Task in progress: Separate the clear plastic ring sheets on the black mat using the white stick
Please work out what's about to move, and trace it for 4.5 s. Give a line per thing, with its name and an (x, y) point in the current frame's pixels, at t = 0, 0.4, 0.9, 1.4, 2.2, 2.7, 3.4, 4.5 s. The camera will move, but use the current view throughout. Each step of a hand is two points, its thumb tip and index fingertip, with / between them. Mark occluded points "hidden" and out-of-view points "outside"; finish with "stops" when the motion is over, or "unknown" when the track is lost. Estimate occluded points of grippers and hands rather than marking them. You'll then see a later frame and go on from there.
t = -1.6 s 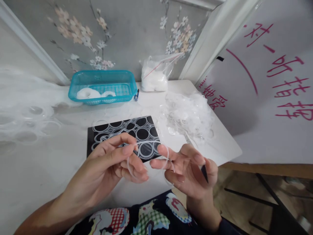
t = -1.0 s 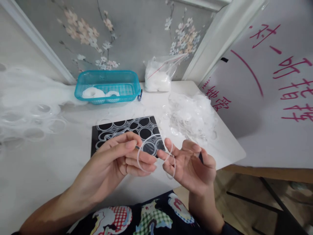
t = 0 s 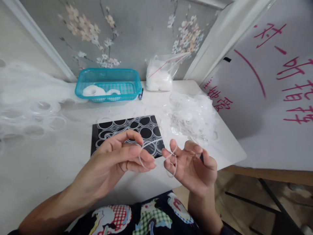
white stick with black tip: (202, 157) (197, 161) (191, 158) (185, 160) (182, 161) (188, 162) (191, 156) (174, 129)
thin translucent plastic ring: (155, 154) (153, 162) (150, 169) (149, 173) (146, 178) (149, 162) (157, 153) hidden
left hand: (144, 148)/(141, 144) (143, 152)/(143, 145) (144, 153)/(145, 149) (144, 166)/(151, 150) (138, 174)/(149, 160) (141, 156)/(142, 151) (150, 147)/(153, 144) (154, 147)/(155, 139)
right hand: (204, 151)/(201, 154) (205, 163)/(201, 165) (202, 167)/(199, 168) (194, 172)/(191, 173) (189, 174)/(188, 174) (196, 173)/(194, 172) (185, 164)/(183, 163) (158, 132)/(158, 133)

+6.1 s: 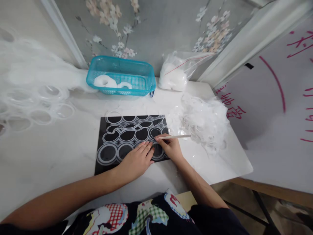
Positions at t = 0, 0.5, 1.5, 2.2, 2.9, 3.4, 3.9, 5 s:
white stick with black tip: (174, 137) (193, 118) (167, 104) (163, 93) (156, 93) (154, 95) (151, 96) (231, 101)
thin translucent plastic ring: hidden hidden (116, 128) (133, 111) (125, 107) (117, 108) (120, 122) hidden
left hand: (153, 160)/(153, 148) (152, 163)/(153, 150) (115, 122)/(118, 97) (116, 119)/(120, 129) (111, 111)/(113, 127) (103, 108)/(105, 126) (137, 122)/(140, 128) (87, 65)/(86, 57)
right hand: (157, 137)/(155, 138) (184, 115)/(174, 116) (142, 109)/(139, 111) (169, 89)/(167, 89) (159, 90)/(160, 90) (157, 90)/(159, 90) (157, 89)/(154, 92) (193, 95)/(189, 90)

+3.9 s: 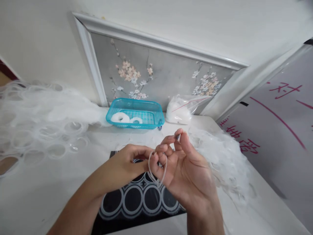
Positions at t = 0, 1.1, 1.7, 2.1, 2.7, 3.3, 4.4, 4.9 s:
white stick with black tip: (178, 137) (261, 149) (301, 161) (303, 161) (288, 152) (312, 152) outside (238, 147)
thin translucent plastic ring: (147, 161) hidden (120, 118) (121, 118) (122, 118) (122, 117) hidden (120, 120)
left hand: (161, 160)/(162, 167) (115, 106)/(115, 100) (120, 119)/(118, 115) (120, 116)/(118, 114) (122, 119)/(121, 116) (119, 117)/(119, 120) unknown
right hand: (185, 133)/(180, 133) (222, 141)/(216, 135) (242, 149)/(238, 143) (243, 149)/(240, 143) (239, 141)/(225, 137) (255, 138)/(257, 135) (270, 145)/(279, 142) (196, 148)/(194, 147)

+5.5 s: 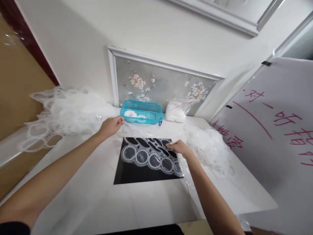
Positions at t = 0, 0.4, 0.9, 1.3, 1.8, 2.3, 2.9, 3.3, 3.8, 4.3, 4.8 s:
white stick with black tip: (175, 146) (176, 147) (178, 138) (147, 142) (140, 146) (142, 145) (144, 145) (154, 148) (155, 148) (155, 149) (174, 128)
clear plastic ring sheet: (148, 150) (149, 150) (147, 139) stops
left hand: (124, 123)/(122, 124) (124, 125)/(122, 127) (130, 138)/(130, 132) (128, 163)/(132, 158) (129, 166)/(132, 159) (129, 165)/(132, 159) (129, 163)/(131, 160) (135, 168)/(137, 158) (136, 172)/(139, 161) stops
right hand: (167, 146)/(167, 147) (167, 145)/(168, 148) (170, 134)/(169, 135) (137, 148)/(136, 147) (130, 150)/(128, 151) (130, 150)/(129, 151) (138, 136)/(134, 138) (143, 151)/(140, 152) (143, 151)/(141, 152) (143, 151)/(141, 152) (161, 131)/(157, 131)

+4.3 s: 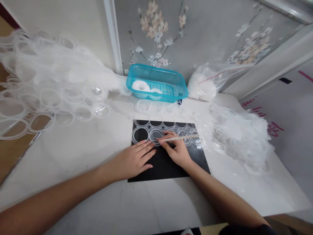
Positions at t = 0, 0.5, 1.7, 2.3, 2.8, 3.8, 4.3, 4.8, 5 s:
white stick with black tip: (178, 138) (213, 111) (192, 142) (215, 125) (200, 137) (252, 120) (220, 138) (216, 145) (218, 136)
right hand: (161, 140)/(157, 141) (189, 114)/(182, 113) (177, 141)/(172, 141) (205, 121)/(197, 120) (193, 137)/(188, 139) (225, 121)/(216, 118) (207, 137)/(200, 138) (202, 141)/(196, 140) (219, 130)/(212, 127)

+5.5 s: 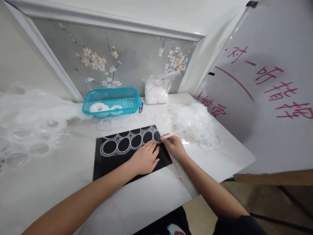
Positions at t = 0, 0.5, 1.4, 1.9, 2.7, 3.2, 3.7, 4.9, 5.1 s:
white stick with black tip: (170, 136) (169, 136) (157, 139) (153, 141) (150, 157) (146, 139) (145, 144) (150, 136) (142, 142)
clear plastic ring sheet: (128, 134) (128, 134) (128, 134) (128, 134) (128, 134) (128, 134) (128, 134) (131, 139) (130, 140)
left hand: (158, 159)/(159, 147) (158, 160)/(158, 147) (142, 163)/(142, 152) (143, 163)/(145, 152) (142, 164)/(146, 153) (142, 168)/(143, 155) (140, 171)/(138, 156) (135, 171)/(136, 160) (124, 166)/(123, 156)
right hand: (163, 136)/(161, 138) (160, 138)/(157, 141) (145, 143)/(143, 145) (146, 143)/(144, 146) (147, 150)/(141, 150) (138, 141)/(135, 145) (135, 149)/(134, 151) (140, 136)/(136, 138) (129, 147)/(127, 150)

